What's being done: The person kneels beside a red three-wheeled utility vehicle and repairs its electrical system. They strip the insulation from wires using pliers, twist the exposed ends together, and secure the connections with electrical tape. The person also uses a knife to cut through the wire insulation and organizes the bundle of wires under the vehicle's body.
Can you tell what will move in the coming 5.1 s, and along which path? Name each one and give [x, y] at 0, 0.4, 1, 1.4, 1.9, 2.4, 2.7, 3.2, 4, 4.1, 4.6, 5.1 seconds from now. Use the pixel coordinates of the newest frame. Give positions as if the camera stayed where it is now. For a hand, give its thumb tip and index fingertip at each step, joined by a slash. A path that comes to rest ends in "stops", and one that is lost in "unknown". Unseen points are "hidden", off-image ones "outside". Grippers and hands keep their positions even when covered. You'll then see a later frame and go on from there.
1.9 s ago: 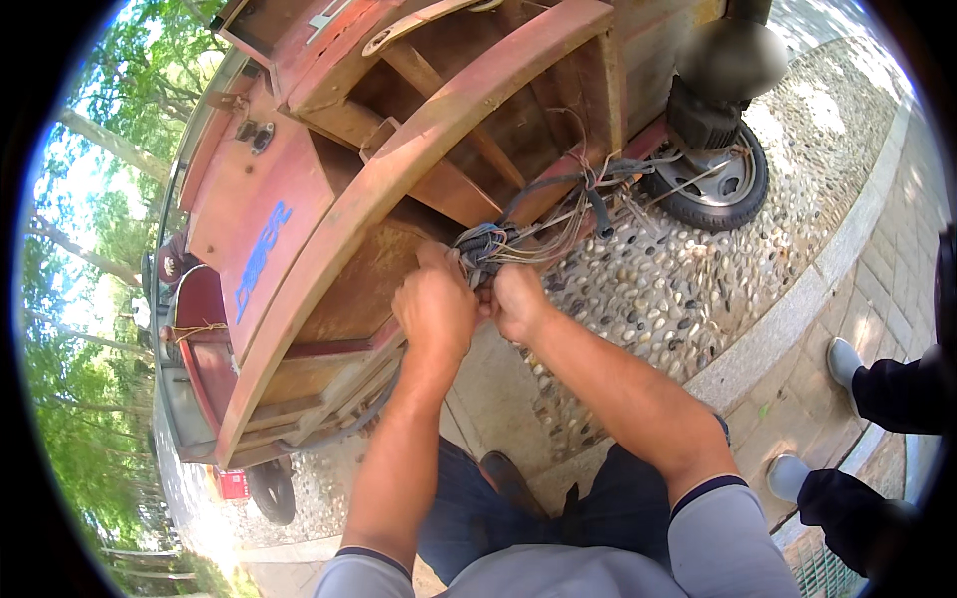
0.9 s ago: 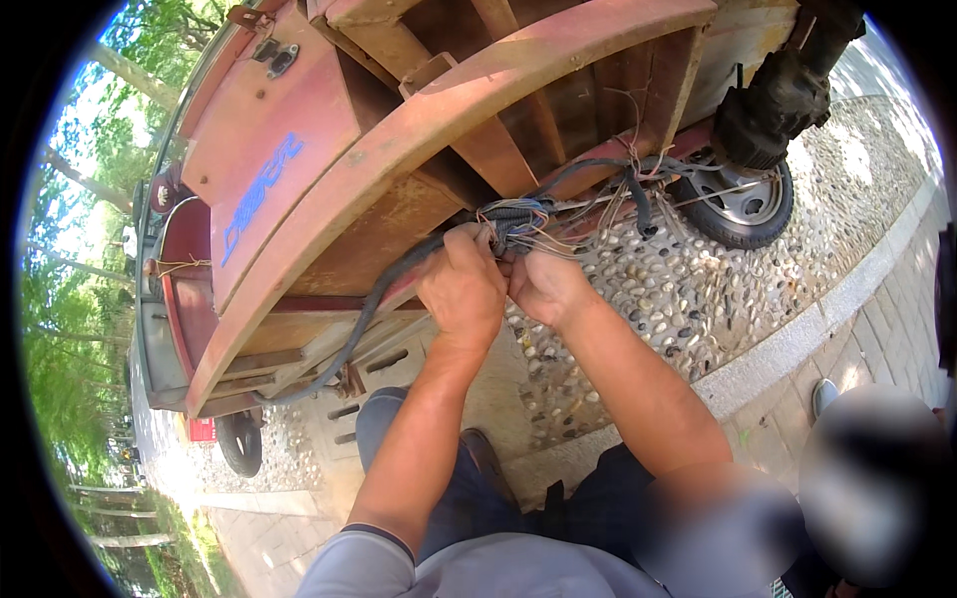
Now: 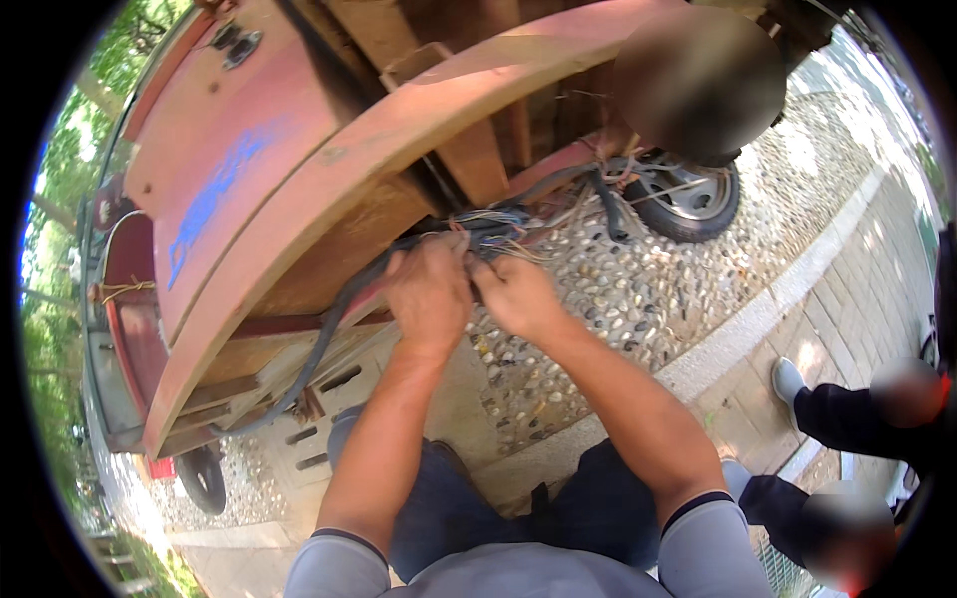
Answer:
wire bundle with grey sleeve: [478, 232] [474, 233] [476, 232] [475, 233] [470, 248] [473, 251] [476, 265] stops
left hand: [459, 245]/[452, 244] [452, 246]/[445, 245] [455, 245]/[448, 242] [459, 251]/[453, 245] [500, 308]/[484, 292] [492, 324]/[483, 305] [518, 311]/[506, 290] [581, 334]/[567, 318] [633, 297]/[635, 310] [629, 291]/[631, 304] [622, 284]/[619, 286] [621, 293]/[619, 287]
right hand: [467, 257]/[483, 288] [468, 263]/[479, 282] [488, 270]/[495, 275] [486, 275]/[490, 278] [502, 273]/[499, 272] [503, 304]/[513, 308] [534, 302]/[543, 307] [625, 251]/[617, 280] [639, 261]/[644, 290] [640, 252]/[645, 281] [625, 262]/[620, 267] [618, 290]/[614, 274]

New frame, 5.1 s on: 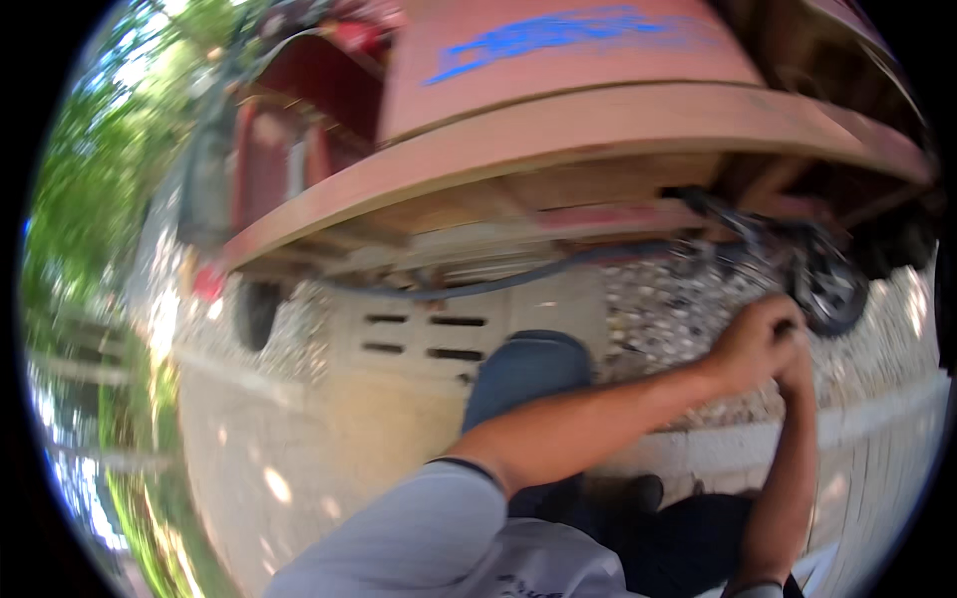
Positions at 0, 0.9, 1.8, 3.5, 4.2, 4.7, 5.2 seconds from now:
left hand: [795, 336]/[795, 331] [764, 334]/[767, 327] [726, 377]/[731, 365] [540, 578]/[539, 578] [626, 596]/[623, 589] [488, 585]/[487, 584] [456, 560]/[451, 557]
right hand: [765, 335]/[767, 320] [730, 326]/[732, 327] [911, 243]/[911, 207] outside unknown

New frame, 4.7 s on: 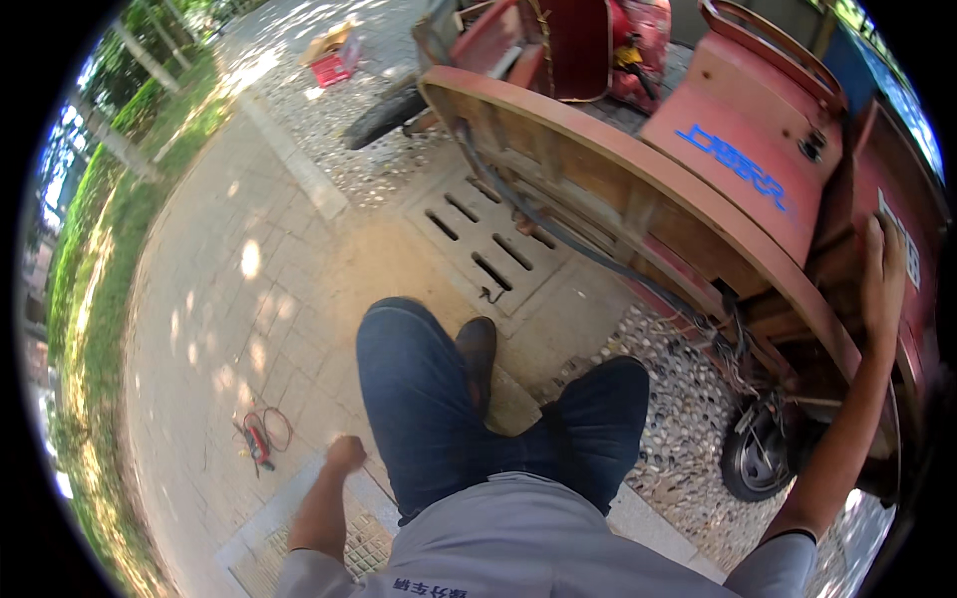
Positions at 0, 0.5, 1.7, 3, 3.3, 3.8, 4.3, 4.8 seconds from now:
wire bundle with grey sleeve: [721, 341] [721, 341] [721, 341] [719, 342] [711, 331] [705, 329] stops
left hand: [361, 453]/[359, 452] [359, 413]/[354, 408] [297, 453]/[292, 448] [501, 159]/[500, 155] [517, 164]/[523, 165] [567, 198]/[567, 200] [606, 211]/[616, 223] [669, 292]/[670, 293]
right hand: [877, 226]/[883, 213] [877, 224]/[880, 215] [880, 232]/[884, 224] [878, 244]/[885, 236] [865, 220]/[878, 227] [862, 219]/[876, 236] stops

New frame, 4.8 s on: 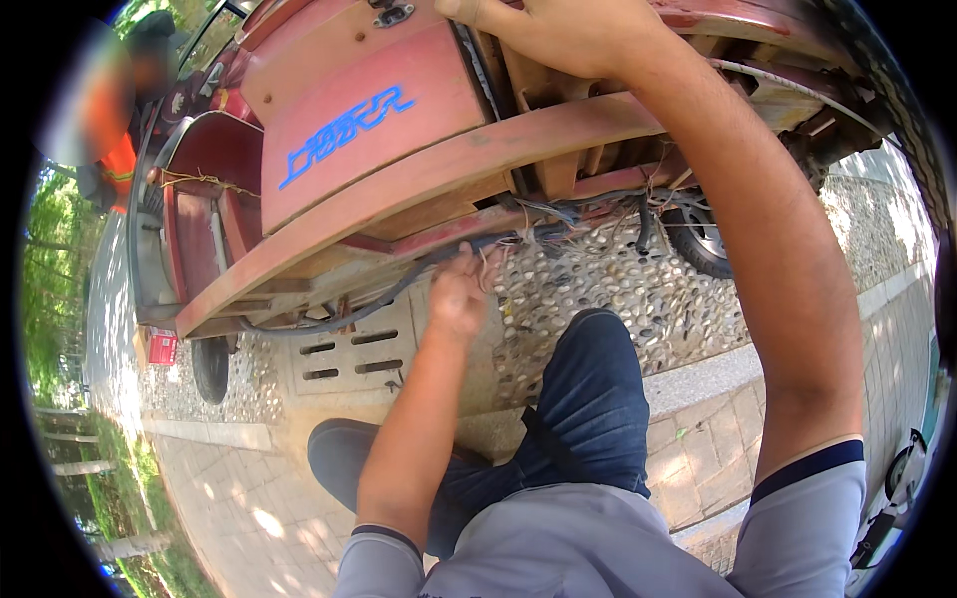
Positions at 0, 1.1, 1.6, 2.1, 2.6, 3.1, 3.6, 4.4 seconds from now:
wire bundle with grey sleeve: [529, 235] [522, 221] [511, 223] [530, 244] stops
left hand: [470, 248]/[474, 245] [430, 237]/[427, 233] [422, 239]/[413, 252] [514, 346]/[513, 325] [585, 330]/[591, 305] [610, 286]/[614, 259] [545, 367]/[563, 339] [520, 373]/[537, 342]
right hand: [463, 0]/outside outside [647, 238]/[639, 240] [644, 219]/[641, 224] [661, 218]/[661, 216] [643, 215]/[651, 214] [639, 216]/[647, 216] [640, 222]/[642, 220]

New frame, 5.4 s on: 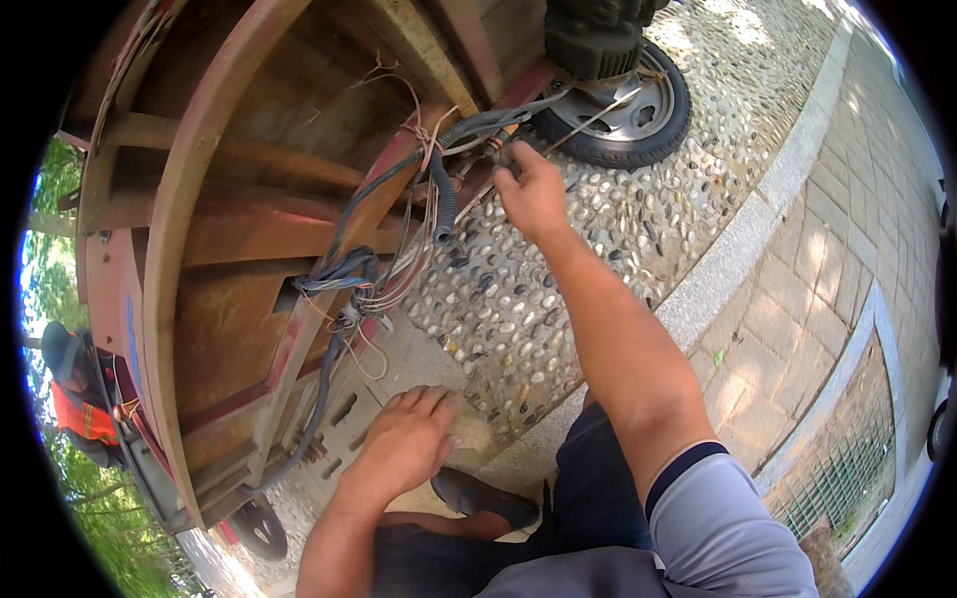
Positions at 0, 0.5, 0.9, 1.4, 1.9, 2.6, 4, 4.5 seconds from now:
right hand: [501, 170]/[506, 166] [493, 173]/[509, 158] [510, 167]/[515, 171] [497, 176]/[505, 171] [495, 179]/[511, 165] [516, 177]/[516, 167] [539, 166]/[530, 155] [506, 189]/[510, 174]

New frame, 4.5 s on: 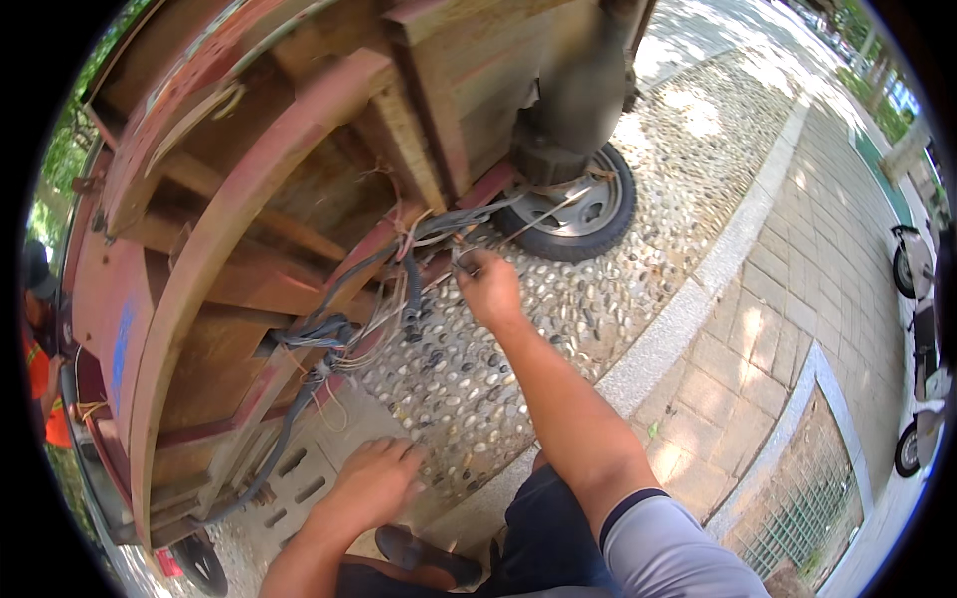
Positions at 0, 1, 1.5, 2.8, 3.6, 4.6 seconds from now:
thin silver metal spring: [461, 260] [461, 256] [468, 255] [488, 249] [492, 259] [474, 287]
left hand: [419, 489]/[421, 450] [428, 484]/[430, 446] [433, 485]/[437, 451] [471, 502]/[473, 480] [309, 587]/[298, 580] [384, 580]/[377, 578]
right hand: [460, 276]/[465, 263] [477, 273]/[472, 268] [490, 275]/[490, 270] [517, 266]/[518, 266] [494, 270]/[486, 264] [477, 290]/[475, 289]

